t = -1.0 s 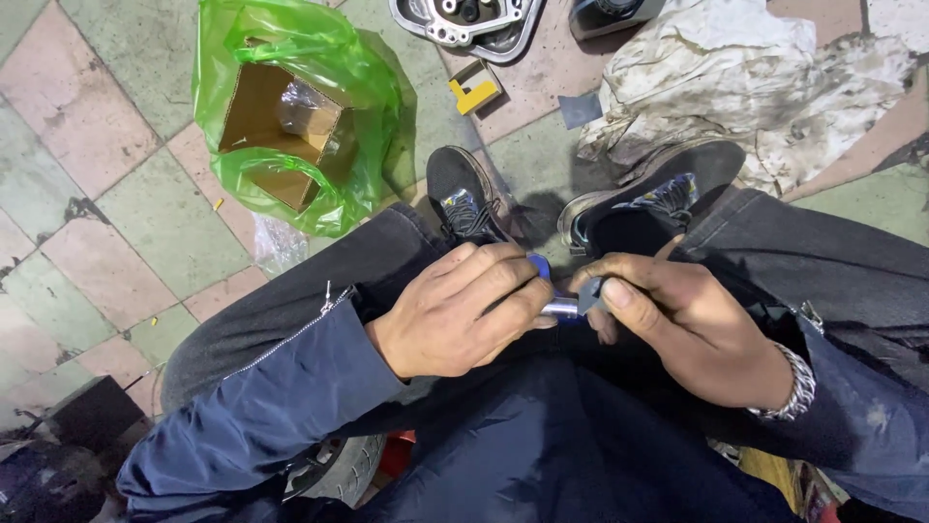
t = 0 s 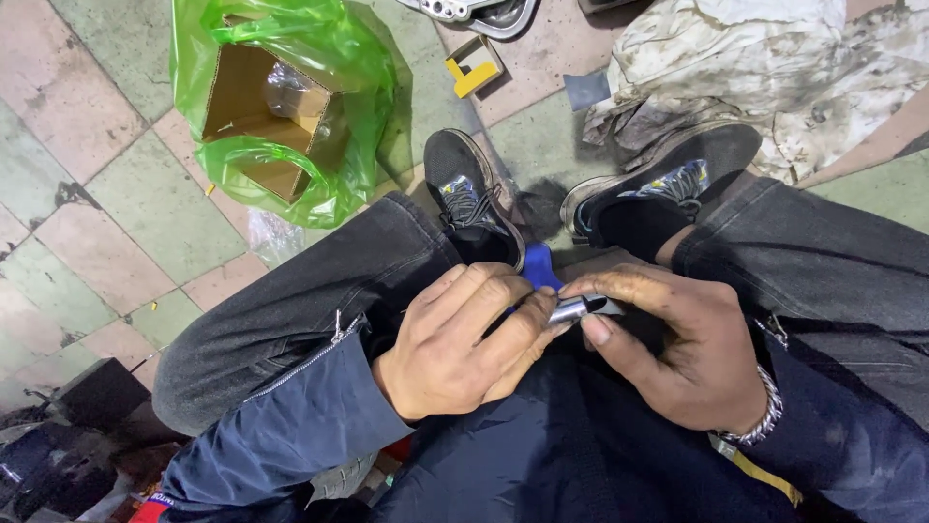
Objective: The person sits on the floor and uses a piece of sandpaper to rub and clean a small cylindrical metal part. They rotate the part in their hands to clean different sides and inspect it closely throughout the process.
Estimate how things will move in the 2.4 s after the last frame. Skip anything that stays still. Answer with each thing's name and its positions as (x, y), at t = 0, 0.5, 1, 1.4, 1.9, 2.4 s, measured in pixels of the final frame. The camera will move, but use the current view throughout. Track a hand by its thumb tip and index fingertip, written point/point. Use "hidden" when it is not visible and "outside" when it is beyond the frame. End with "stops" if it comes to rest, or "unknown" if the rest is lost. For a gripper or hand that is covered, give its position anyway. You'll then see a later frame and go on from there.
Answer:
small cylindrical metal pin: (572, 308) (573, 313) (570, 321) (556, 295) (549, 282) (547, 324)
small piece of grey sandpaper: (607, 305) (612, 312) (611, 319) (597, 310) (611, 293) (752, 392)
left hand: (563, 311)/(548, 296) (555, 305)/(551, 308) (570, 339)/(562, 309) (553, 314)/(550, 280) (545, 304)/(542, 269) (540, 350)/(541, 303)
right hand: (592, 330)/(574, 287) (591, 336)/(581, 291) (598, 339)/(581, 300) (611, 317)/(623, 283) (632, 317)/(639, 308) (709, 428)/(781, 330)

